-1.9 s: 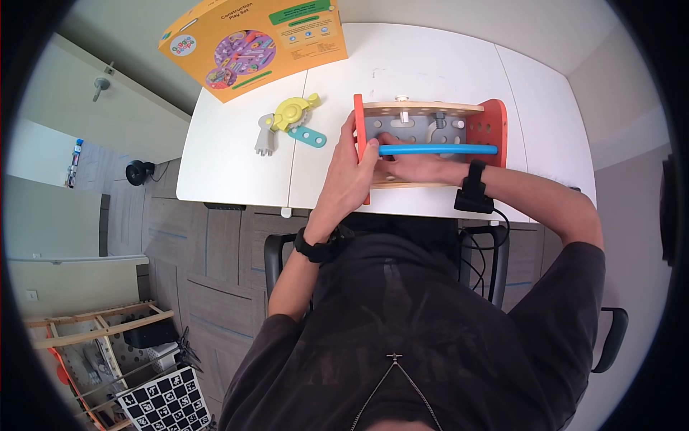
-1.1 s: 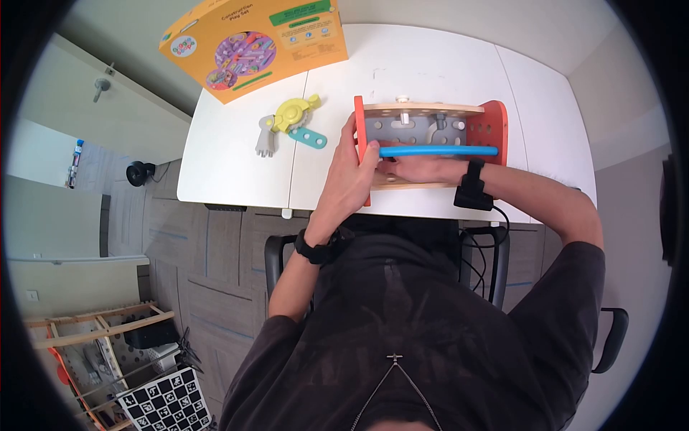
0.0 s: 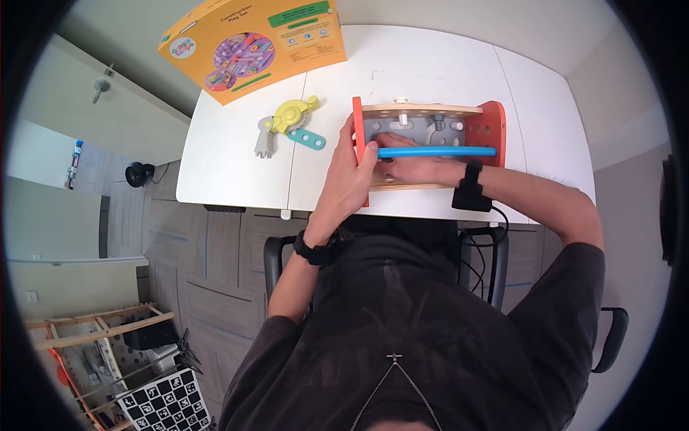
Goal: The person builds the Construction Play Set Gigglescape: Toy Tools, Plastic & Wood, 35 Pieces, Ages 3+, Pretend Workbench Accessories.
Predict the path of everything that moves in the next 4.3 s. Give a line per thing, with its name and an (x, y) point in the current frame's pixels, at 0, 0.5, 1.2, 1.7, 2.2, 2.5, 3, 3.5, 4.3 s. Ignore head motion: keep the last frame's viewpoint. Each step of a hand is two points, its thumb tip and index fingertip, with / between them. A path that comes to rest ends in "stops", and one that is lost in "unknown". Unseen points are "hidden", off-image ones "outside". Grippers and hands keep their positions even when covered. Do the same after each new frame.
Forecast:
wooden toy toolbox with red ends: (428, 147) (428, 146) (428, 146) (428, 147) (428, 147) (429, 145) (431, 148) (434, 127) (418, 127)
left hand: (372, 144)/(353, 120) (372, 144)/(354, 120) (372, 143)/(354, 119) (373, 145)/(354, 120) (372, 147)/(353, 122) (371, 142)/(352, 120) (372, 145)/(353, 123) (375, 155)/(344, 107) (366, 184)/(346, 143)
right hand: (376, 163)/(372, 156) (374, 165)/(373, 155) (372, 172)/(370, 154) (371, 169)/(370, 159) (374, 170)/(373, 159) (373, 169)/(373, 155) (525, 114)/(511, 111) (530, 109)/(490, 105) (491, 142)/(477, 126)

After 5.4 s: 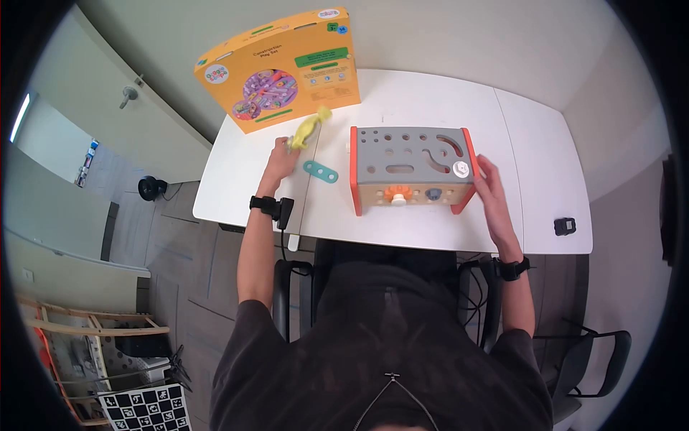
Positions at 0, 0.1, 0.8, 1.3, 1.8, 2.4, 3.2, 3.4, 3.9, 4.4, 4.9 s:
yellow and gray toy circular saw: (306, 131) (299, 107) (366, 117) (367, 132) (368, 133) (367, 133) (367, 134) (367, 133) (369, 148) (368, 133) (368, 136)
teal strip with three holes: (321, 171) (321, 171) (321, 171) (321, 171) (321, 171) (332, 158) (371, 169) stops
left hand: (299, 148)/(287, 138) (307, 130)/(296, 125) (371, 121)/(359, 97) (375, 126)/(365, 105) (315, 166)/(323, 147) (330, 172)/(329, 152) (367, 182)/(361, 150) (367, 182)/(360, 140) (364, 192)/(345, 129) (363, 193)/(340, 133) unknown
right hand: (479, 173)/(478, 156) (489, 165)/(488, 146) (428, 124)/(411, 116) (401, 126)/(373, 101) (394, 111)/(378, 105) (391, 108)/(376, 104) (381, 136)/(378, 105) (380, 138)/(375, 105) (379, 187)/(374, 112) (381, 154)/(384, 101) (412, 181)/(410, 147)

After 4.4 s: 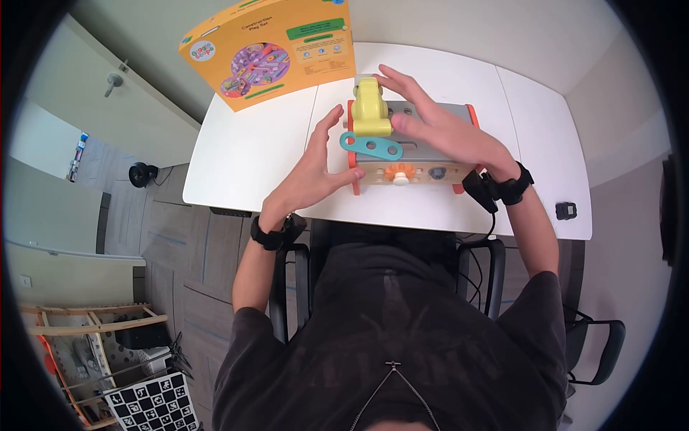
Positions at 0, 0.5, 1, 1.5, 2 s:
right hand: (386, 130)/(387, 73) (418, 160)/(415, 123) (429, 175)/(423, 141) (530, 175)/(530, 170) (565, 219)/(567, 202)

